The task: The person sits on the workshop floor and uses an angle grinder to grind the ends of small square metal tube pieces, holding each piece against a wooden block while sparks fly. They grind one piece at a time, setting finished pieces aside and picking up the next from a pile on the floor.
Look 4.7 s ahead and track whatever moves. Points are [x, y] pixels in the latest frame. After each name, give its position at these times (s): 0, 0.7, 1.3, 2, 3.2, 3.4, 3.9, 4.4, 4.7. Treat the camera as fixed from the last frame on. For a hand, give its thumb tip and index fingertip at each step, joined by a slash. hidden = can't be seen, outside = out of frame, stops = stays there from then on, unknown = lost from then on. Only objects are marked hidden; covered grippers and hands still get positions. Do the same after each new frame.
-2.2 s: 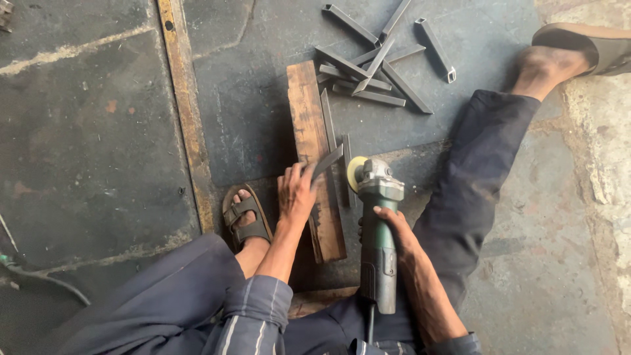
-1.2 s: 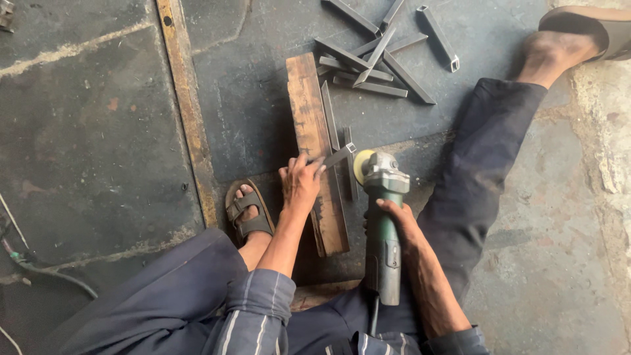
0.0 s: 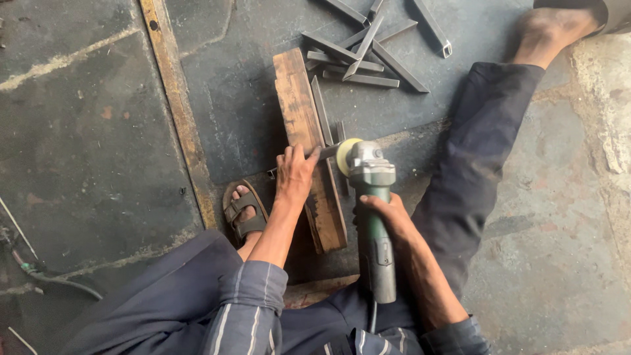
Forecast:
green angle grinder: [375, 217] [378, 221] [373, 219] [393, 215] [376, 222] [381, 225] [389, 222] [387, 227] [398, 219]
short square metal tube: [305, 162] [310, 159] [305, 164] [303, 174] [308, 168] [304, 172] [306, 177] [307, 179] [301, 163]
left hand: [305, 164]/[319, 145] [311, 163]/[322, 144] [315, 167]/[322, 148] [307, 179]/[317, 161] [318, 168]/[314, 153] [315, 172]/[316, 158] [316, 175]/[320, 161] [317, 177]/[319, 163] [315, 161]/[312, 144]
right hand: [365, 199]/[362, 199] [369, 203]/[365, 203] [361, 202]/[359, 200] [388, 194]/[381, 199] [368, 202]/[361, 199] [378, 202]/[368, 202] [391, 198]/[373, 203] [387, 202]/[372, 208] [402, 194]/[385, 199]

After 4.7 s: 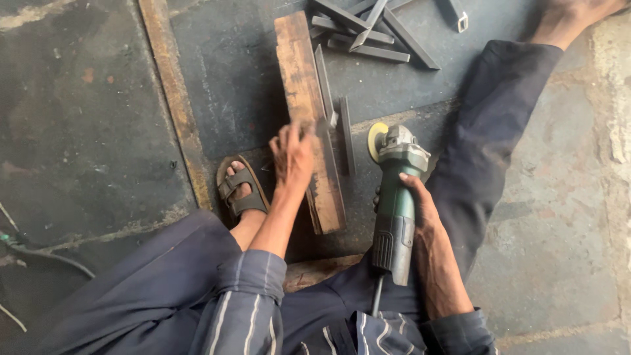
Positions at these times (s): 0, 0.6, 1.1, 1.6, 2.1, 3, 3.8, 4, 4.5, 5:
green angle grinder: [397, 201] [398, 185] [397, 186] [403, 186] [377, 178] [318, 180] [336, 171] stops
short square metal tube: [301, 140] [278, 130] stops
short square metal tube: [347, 136] [347, 136] [347, 136] [347, 136] [347, 136] [385, 125] [399, 160] [392, 161] [402, 166] [401, 160]
left hand: [314, 138]/[312, 120] [366, 206]/[381, 224] [373, 220]/[387, 246] [400, 217]/[402, 217] [370, 224]/[369, 195] [323, 206]/[294, 179] [342, 204]/[314, 170] stops
right hand: [404, 176]/[385, 181] [408, 166]/[385, 166] [408, 166]/[384, 162] [423, 169]/[390, 156] [402, 162]/[363, 147] [383, 114]/[375, 124] [412, 174]/[410, 145] [407, 176]/[403, 149] [418, 178]/[411, 149] [414, 175]/[411, 148]

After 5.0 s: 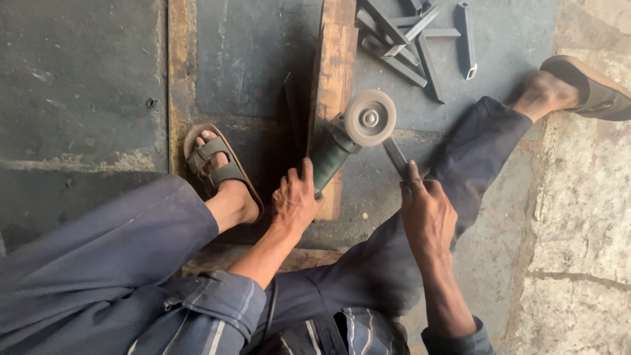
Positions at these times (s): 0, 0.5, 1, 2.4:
short square metal tube: [404, 172] [399, 178] [397, 174] [351, 77]
right hand: [402, 189]/[407, 164] [399, 186]/[392, 189] [394, 178]/[392, 182] [371, 100]/[370, 76]

